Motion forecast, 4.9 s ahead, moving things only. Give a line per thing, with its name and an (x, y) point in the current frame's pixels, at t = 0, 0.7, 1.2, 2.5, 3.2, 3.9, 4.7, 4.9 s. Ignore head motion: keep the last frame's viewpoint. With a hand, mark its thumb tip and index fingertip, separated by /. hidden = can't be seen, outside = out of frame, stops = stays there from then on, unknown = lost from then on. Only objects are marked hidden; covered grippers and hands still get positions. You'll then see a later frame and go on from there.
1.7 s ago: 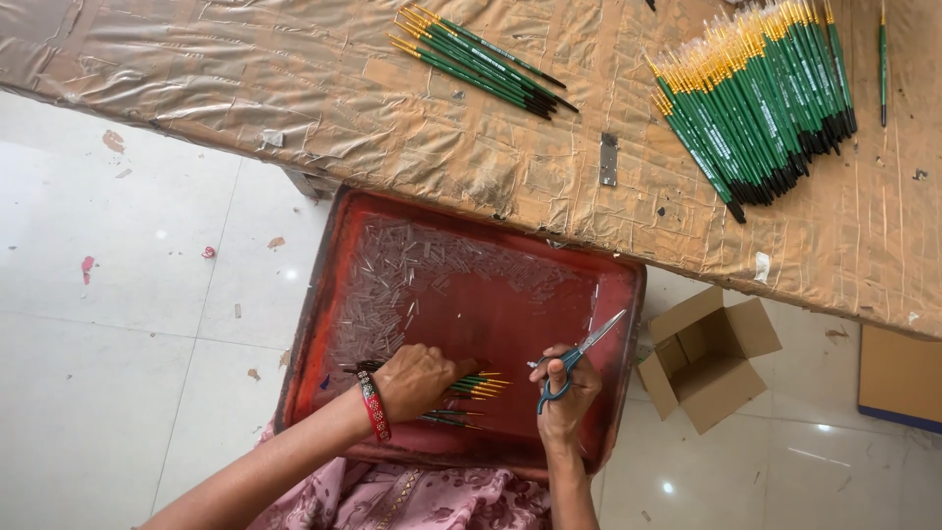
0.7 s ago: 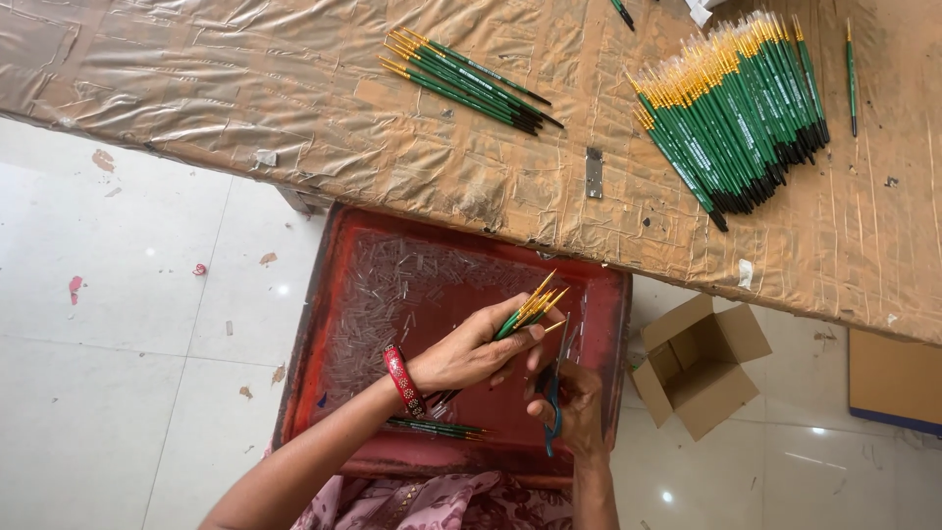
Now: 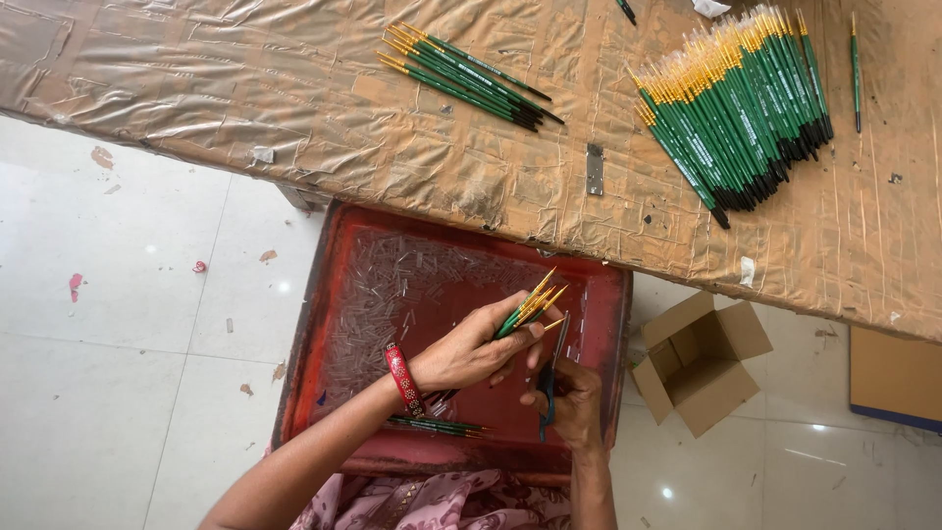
blue-handled scissors: (551, 377) (576, 372) (567, 380) (566, 369) (572, 380) (561, 382) (559, 377) (573, 370)
bunch of green paintbrushes: (503, 330) (461, 362) (498, 343) (497, 337) (489, 338) (511, 337) (503, 335) (480, 349)
left hand: (539, 329)/(558, 321) (474, 375)/(480, 345) (532, 351)/(564, 328) (529, 344)/(561, 315) (515, 345)/(520, 342) (543, 342)/(569, 323) (532, 342)/(559, 323) (495, 358)/(507, 339)
right hand: (521, 399)/(536, 382) (545, 384)/(558, 368) (545, 408)/(540, 372) (538, 391)/(547, 368) (550, 403)/(547, 371) (535, 407)/(539, 386) (529, 398)/(542, 378) (541, 385)/(553, 369)

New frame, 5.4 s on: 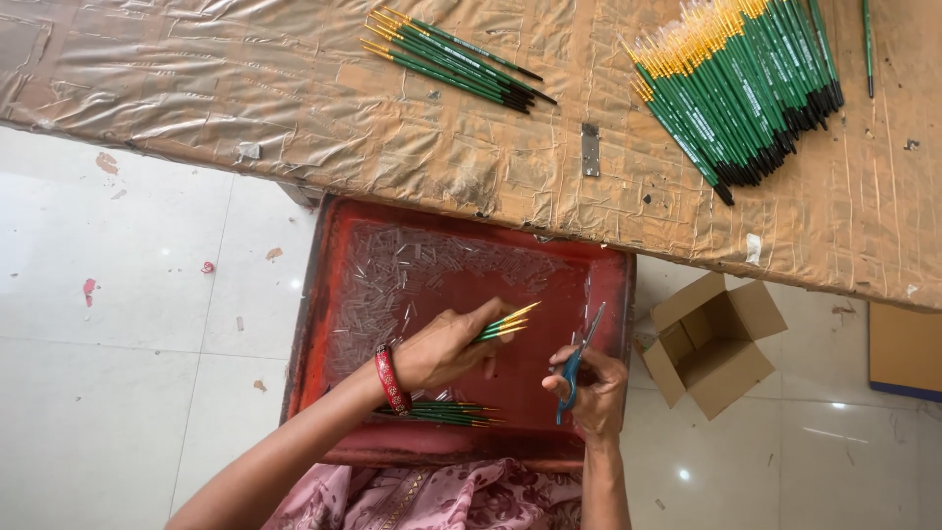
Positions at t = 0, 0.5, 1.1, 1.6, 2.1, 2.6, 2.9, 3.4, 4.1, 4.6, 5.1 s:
blue-handled scissors: (574, 362) (560, 372) (555, 371) (552, 368) (580, 359) (569, 372) (565, 369) (563, 368) (585, 369) (570, 370) (558, 377)
bunch of green paintbrushes: (477, 337) (501, 330) (503, 329) (500, 332) (448, 352) (494, 334) (498, 333) (498, 334) (437, 367) (483, 343) (505, 338)
left hand: (495, 346)/(507, 321) (528, 334)/(557, 305) (534, 337)/(553, 310) (530, 336)/(551, 308) (451, 364)/(465, 320) (523, 337)/(536, 329) (531, 341)/(570, 306) (534, 340)/(571, 306) (457, 378)/(468, 341) (513, 345)/(524, 337) (543, 334)/(561, 318)
right hand: (543, 379)/(555, 361) (535, 397)/(535, 371) (526, 397)/(536, 378) (522, 390)/(536, 372) (549, 376)/(559, 358) (544, 394)/(544, 364) (540, 396)/(541, 364) (534, 393)/(541, 365) (557, 386)/(567, 365) (540, 391)/(550, 366) (537, 404)/(534, 374)

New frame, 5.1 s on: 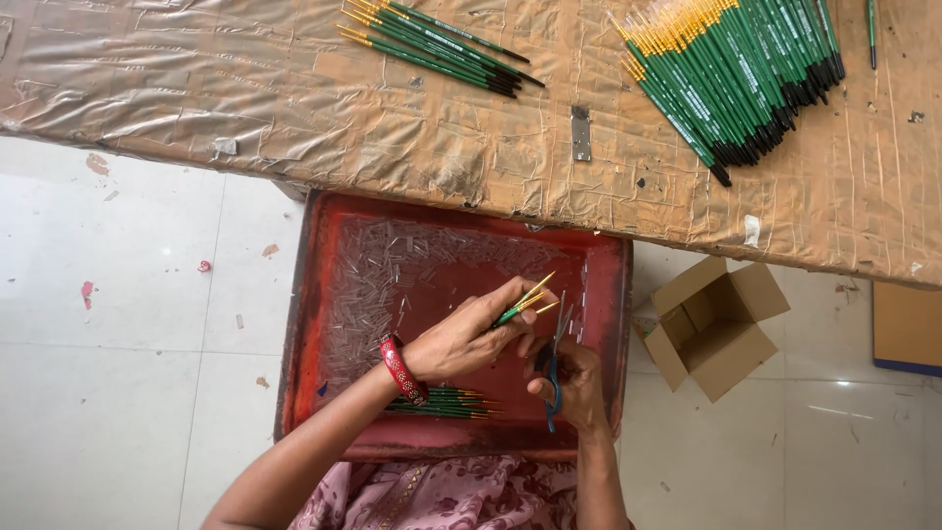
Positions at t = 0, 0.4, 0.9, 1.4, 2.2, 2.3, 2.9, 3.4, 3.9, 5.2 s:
blue-handled scissors: (553, 361) (552, 360) (550, 358) (574, 346) (561, 358) (560, 358) (557, 356) (555, 353) (581, 350) (569, 364)
bunch of green paintbrushes: (496, 322) (497, 323) (496, 322) (452, 345) (494, 314) (495, 314) (492, 314) (489, 313) (437, 349) (504, 325)
left hand: (533, 317)/(553, 301) (537, 314)/(549, 305) (536, 313)/(550, 302) (464, 354)/(470, 326) (528, 313)/(561, 293) (525, 317)/(564, 292) (513, 318)/(561, 292) (511, 319)/(561, 293) (450, 356)/(471, 326) (550, 316)/(570, 302)
right hand: (532, 388)/(530, 359) (527, 387)/(528, 359) (522, 383)/(530, 357) (545, 363)/(553, 346) (537, 380)/(536, 352) (536, 381)/(536, 352) (533, 383)/(535, 355) (529, 380)/(538, 354) (550, 370)/(562, 350) (545, 393)/(543, 357)

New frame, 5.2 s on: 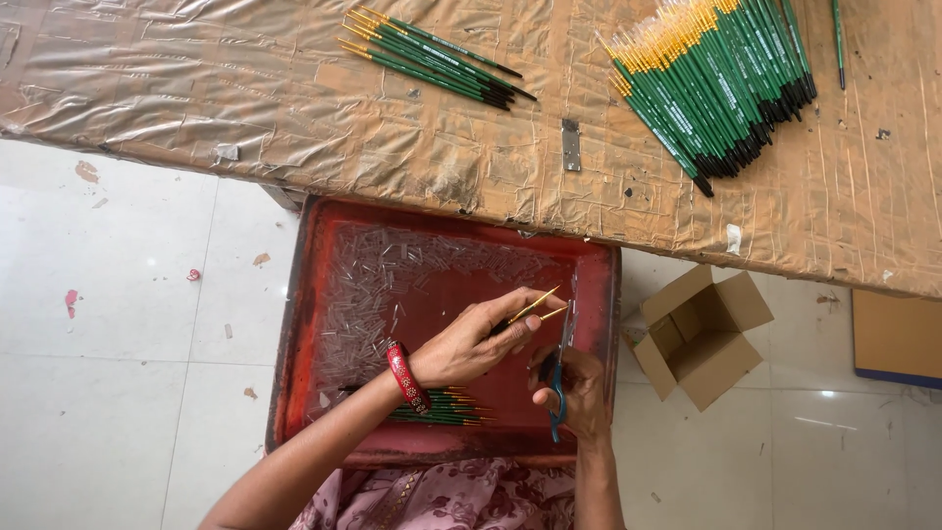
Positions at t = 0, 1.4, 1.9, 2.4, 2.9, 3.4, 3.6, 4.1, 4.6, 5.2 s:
blue-handled scissors: (559, 370) (554, 364) (551, 361) (566, 355) (574, 349) (561, 366) (565, 371) (557, 365) (555, 364) (573, 361)
bunch of green paintbrushes: (496, 330) (492, 328) (488, 327) (485, 322) (416, 354) (484, 337) (494, 337) (494, 336) (493, 337) (433, 354)
left hand: (541, 320)/(560, 308) (535, 319)/(556, 307) (531, 317)/(551, 305) (520, 311)/(532, 333) (434, 358)/(442, 338) (521, 330)/(529, 325) (534, 327)/(558, 310) (533, 323)/(560, 307) (532, 324)/(558, 306) (462, 357)/(484, 331)
right hand: (537, 398)/(534, 363) (525, 390)/(535, 365) (521, 382)/(535, 365) (537, 372)/(547, 357) (548, 367)/(557, 350) (534, 389)/(544, 366) (545, 395)/(539, 360) (534, 394)/(533, 361) (525, 390)/(533, 365) (542, 377)/(556, 361)

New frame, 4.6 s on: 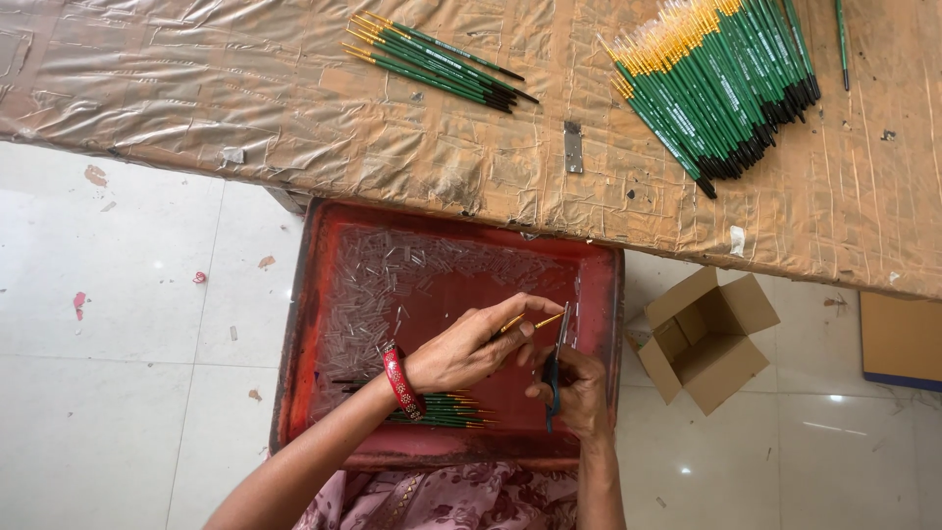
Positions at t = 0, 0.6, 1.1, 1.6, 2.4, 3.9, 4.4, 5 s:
blue-handled scissors: (556, 367) (574, 363) (561, 370) (563, 376) (558, 369) (613, 349) (607, 143) (567, 12)
bunch of green paintbrushes: (493, 339) (434, 355) (444, 350) (498, 349) (497, 345) (428, 372) (371, 468) (371, 468)
bunch of green paintbrushes: (434, 65) (434, 65) (434, 65) (434, 65) (434, 65) (434, 65) (434, 65) (413, 56)
left hand: (533, 326)/(559, 309) (463, 359)/(485, 333) (506, 345)/(495, 317) (539, 330)/(561, 312) (535, 326)/(554, 310) (481, 360)/(496, 349) (467, 374)/(471, 357) (475, 401)/(481, 381)
right hand: (526, 393)/(535, 367) (543, 379)/(558, 364) (535, 392)/(549, 370) (538, 400)/(539, 374) (529, 398)/(537, 365) (583, 362)/(602, 334) (619, 165)/(636, 119) (469, 112)/(485, 34)

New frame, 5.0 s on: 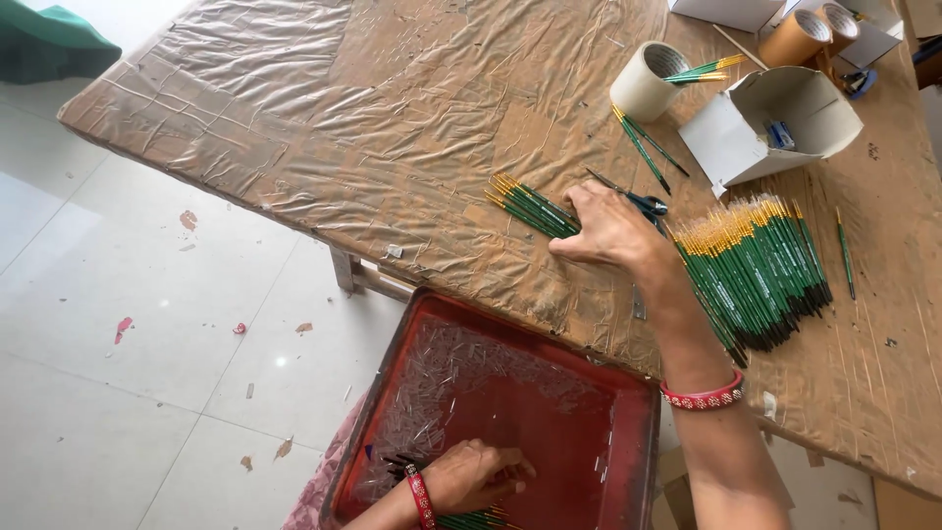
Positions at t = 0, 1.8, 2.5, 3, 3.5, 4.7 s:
bunch of green paintbrushes: (542, 212) (618, 124) (644, 246) (628, 250) (627, 254) (598, 437)
razor blade: (639, 302) (639, 302) hidden hidden (660, 288) (692, 435)
left hand: (521, 491)/(525, 474) (522, 443)/(525, 443) (656, 289)/(649, 231) (690, 280)/(691, 269) (675, 252)/(683, 256) (639, 421)/(656, 435)
right hand: (551, 248)/(568, 199) (624, 148)/(634, 140) (595, 259)/(599, 242) (567, 281)/(585, 252) (649, 300)/(657, 275) (692, 450)/(699, 427)

